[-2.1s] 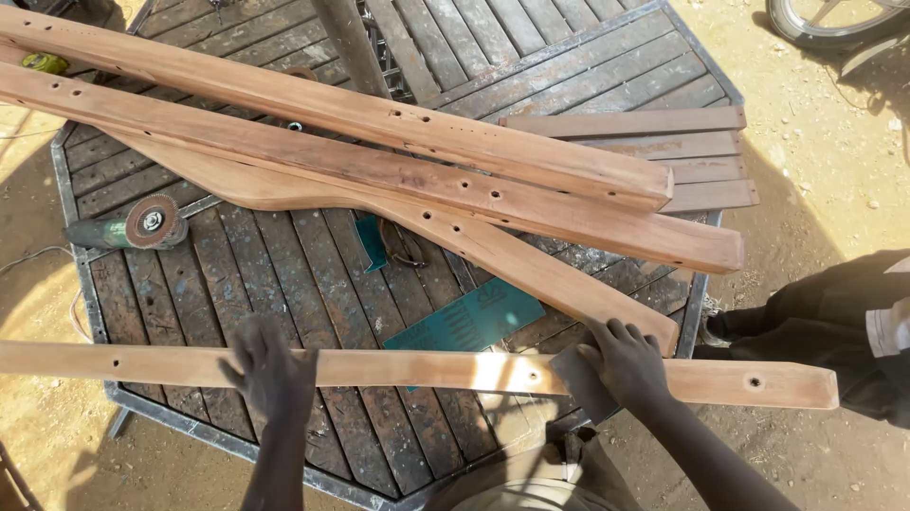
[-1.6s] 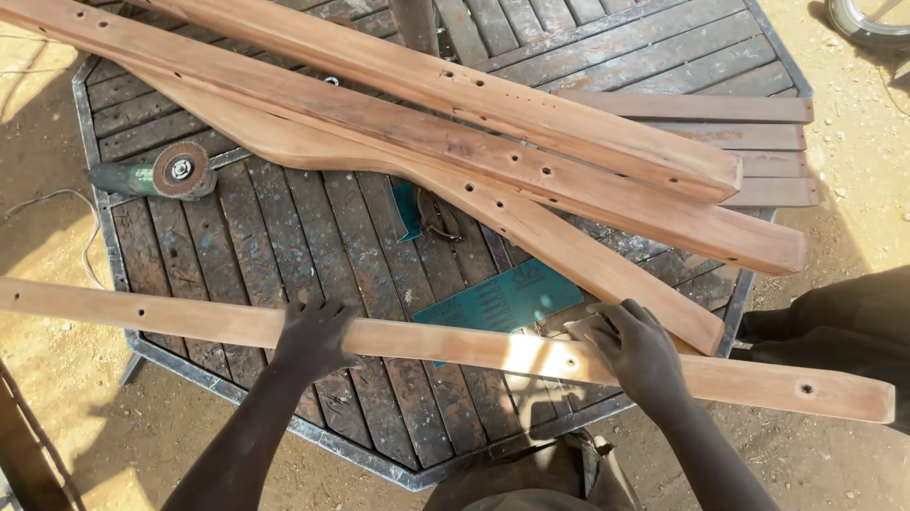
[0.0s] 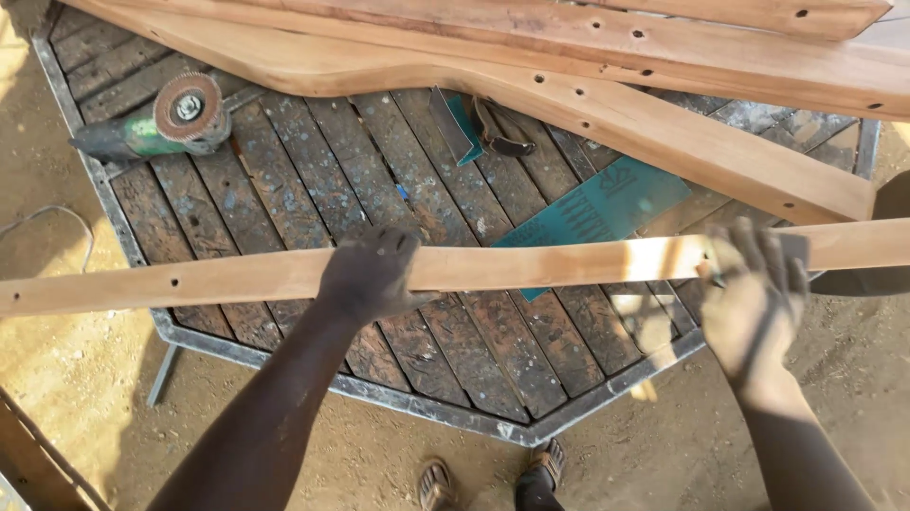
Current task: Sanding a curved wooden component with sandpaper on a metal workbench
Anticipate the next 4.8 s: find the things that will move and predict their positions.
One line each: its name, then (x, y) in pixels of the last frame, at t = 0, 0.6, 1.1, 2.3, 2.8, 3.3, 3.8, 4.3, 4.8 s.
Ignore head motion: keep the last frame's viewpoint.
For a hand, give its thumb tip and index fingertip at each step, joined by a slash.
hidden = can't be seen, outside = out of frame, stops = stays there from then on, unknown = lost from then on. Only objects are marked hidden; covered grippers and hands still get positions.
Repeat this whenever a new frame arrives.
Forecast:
long curved wooden piece with drilled holes: (491, 267) (444, 272) (434, 273) (432, 273) (436, 270) (437, 273) (429, 273) (436, 271) (451, 278)
folded dark sandpaper with teal backing: (761, 261) (564, 291) (516, 280) (433, 285) (440, 279) (453, 280) (473, 279) (436, 272) (388, 278)
left hand: (433, 294)/(412, 243) (390, 295)/(371, 237) (395, 294)/(372, 238) (394, 294)/(371, 237) (390, 294)/(375, 235) (389, 290)/(374, 239) (393, 292)/(375, 239) (387, 293)/(379, 229) (369, 289)/(384, 220)
right hand: (749, 252)/(737, 222) (523, 285)/(533, 260) (479, 272)/(481, 254) (400, 288)/(407, 261) (401, 285)/(415, 254) (419, 293)/(424, 254) (447, 287)/(451, 255) (398, 280)/(407, 249) (339, 297)/(360, 248)

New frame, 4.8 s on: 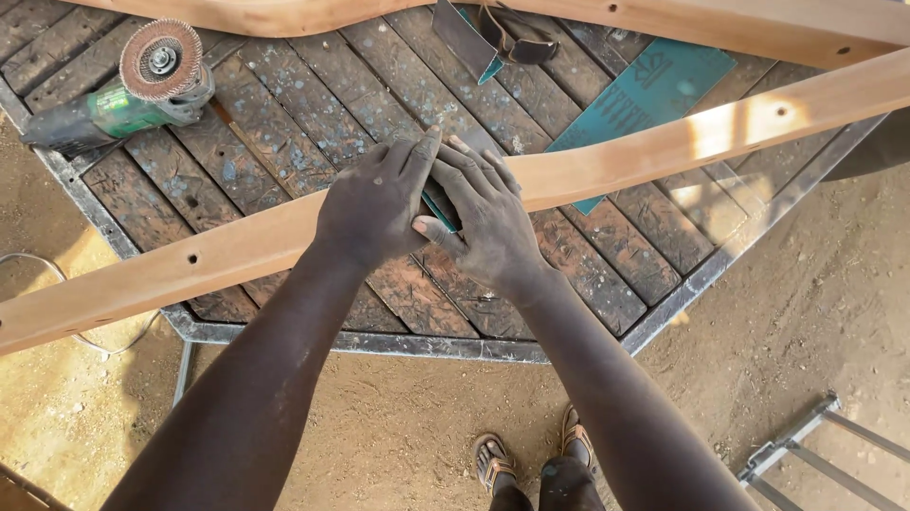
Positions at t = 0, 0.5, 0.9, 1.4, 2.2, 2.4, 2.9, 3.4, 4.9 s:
long curved wooden piece with drilled holes: (526, 182) (501, 184) (508, 185) (507, 187) (503, 185) stops
folded dark sandpaper with teal backing: (462, 187) (523, 196) (683, 176) (641, 165) (571, 181) (569, 181) stops
left hand: (431, 217)/(437, 129) (454, 217)/(425, 166) (458, 217)/(421, 161) (454, 218)/(420, 165) (457, 219)/(423, 167) (457, 220)/(424, 167) stops
right hand: (412, 219)/(422, 160) (493, 220)/(505, 181) (622, 185)/(629, 154) (589, 183)/(599, 152) (523, 191)/(544, 162) (524, 191)/(546, 161) (534, 202)/(546, 158) (548, 212)/(550, 166) (548, 211)/(550, 167)

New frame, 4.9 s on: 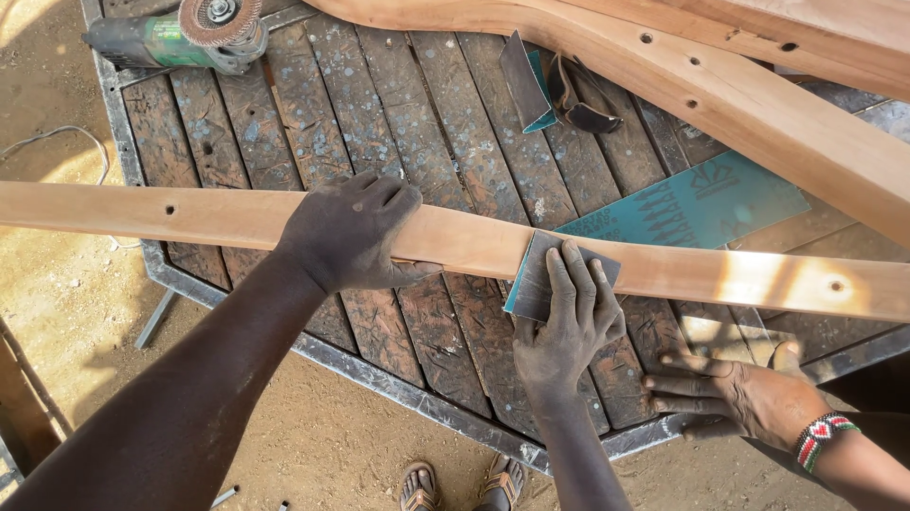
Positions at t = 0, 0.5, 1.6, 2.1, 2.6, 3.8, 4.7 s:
long curved wooden piece with drilled holes: (493, 247) (494, 248) (543, 254) (538, 256) (495, 247) (477, 251) (466, 265)
folded dark sandpaper with teal backing: (559, 277) (560, 277) (350, 115) (291, 71) (586, 271) (563, 266) (439, 252)
left hand: (427, 268)/(418, 203) (426, 270)/(420, 202) (420, 277)/(418, 201) (431, 278)/(415, 204) (435, 270)/(413, 195) (437, 266)/(422, 184) (307, 257)/(275, 196)
right hand: (534, 294)/(548, 254) (539, 297)/(546, 253) (389, 168)/(408, 5) (348, 102)/(360, 73) (543, 303)/(576, 243) (533, 270)/(545, 236) (411, 246)/(426, 218)

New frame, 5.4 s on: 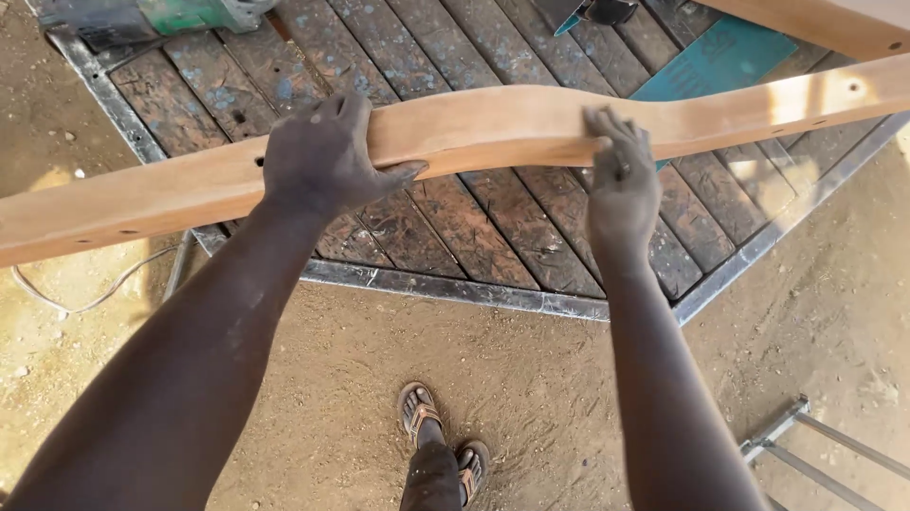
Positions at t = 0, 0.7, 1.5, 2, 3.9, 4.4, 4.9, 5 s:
folded dark sandpaper with teal backing: (614, 136) (626, 131) (554, 126) (626, 128) (584, 138) (601, 129) (616, 122) (601, 129)
right hand: (587, 157)/(574, 122) (592, 139)/(593, 112) (510, 133)/(518, 100) (593, 139)/(601, 118) (569, 148)/(571, 118) (602, 151)/(611, 193) (620, 145)/(616, 202) (587, 141)/(581, 151)

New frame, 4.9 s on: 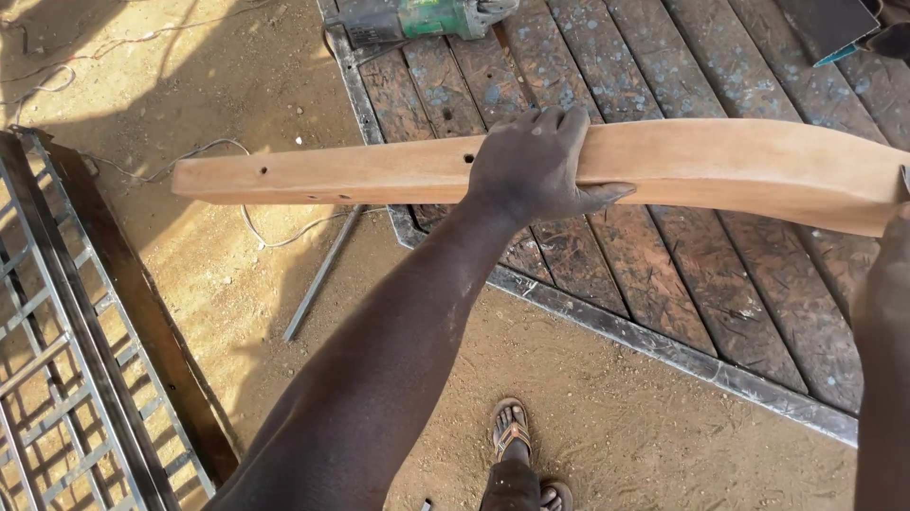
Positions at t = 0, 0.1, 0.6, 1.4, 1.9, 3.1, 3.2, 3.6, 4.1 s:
long curved wooden piece with drilled holes: (870, 187) (859, 179) (888, 185) (876, 183) (870, 183) (884, 175) (890, 185) (899, 187) (883, 182)
folded dark sandpaper with teal backing: (904, 180) (890, 187) (856, 174) (902, 159) (732, 164) outside outside outside (826, 168)
left hand: (629, 194)/(577, 121) (628, 194)/(580, 112) (613, 191)/(574, 130) (624, 189)/(571, 129) (622, 191)/(570, 125) (623, 196)/(573, 131) (617, 193)/(572, 131) (604, 194)/(572, 131) (612, 193)/(576, 131)
right hand: (901, 210)/(873, 279) (862, 198)/(848, 209) (815, 176)/(824, 146) (895, 151)/(888, 127) (683, 199)/(692, 157) outside outside (901, 193)/(895, 167) (762, 194)/(746, 162)

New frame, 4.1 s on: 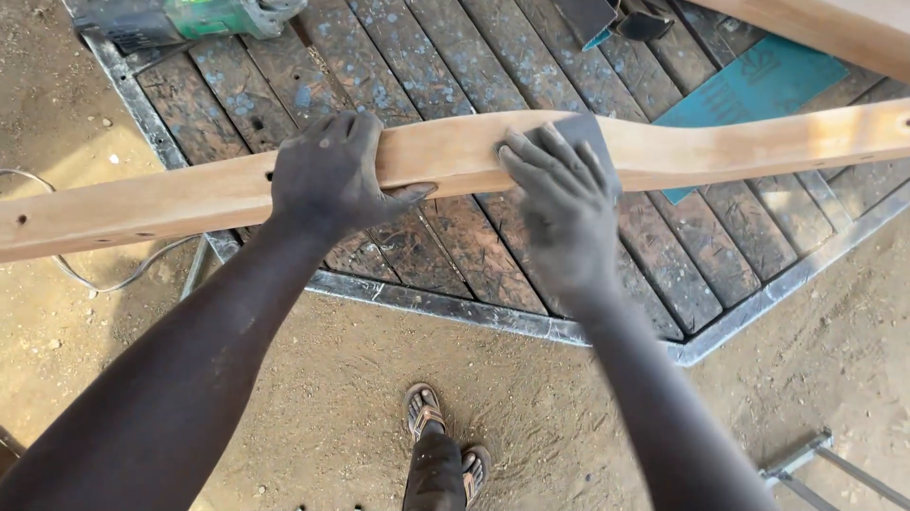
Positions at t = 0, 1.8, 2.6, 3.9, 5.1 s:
long curved wooden piece with drilled holes: (620, 153) (174, 188) (132, 178) (47, 199) (84, 218)
folded dark sandpaper with teal backing: (572, 150) hidden (151, 202) outside (76, 186)
left hand: (421, 191)/(373, 135) (17, 255)/outside (0, 261)/outside outside outside

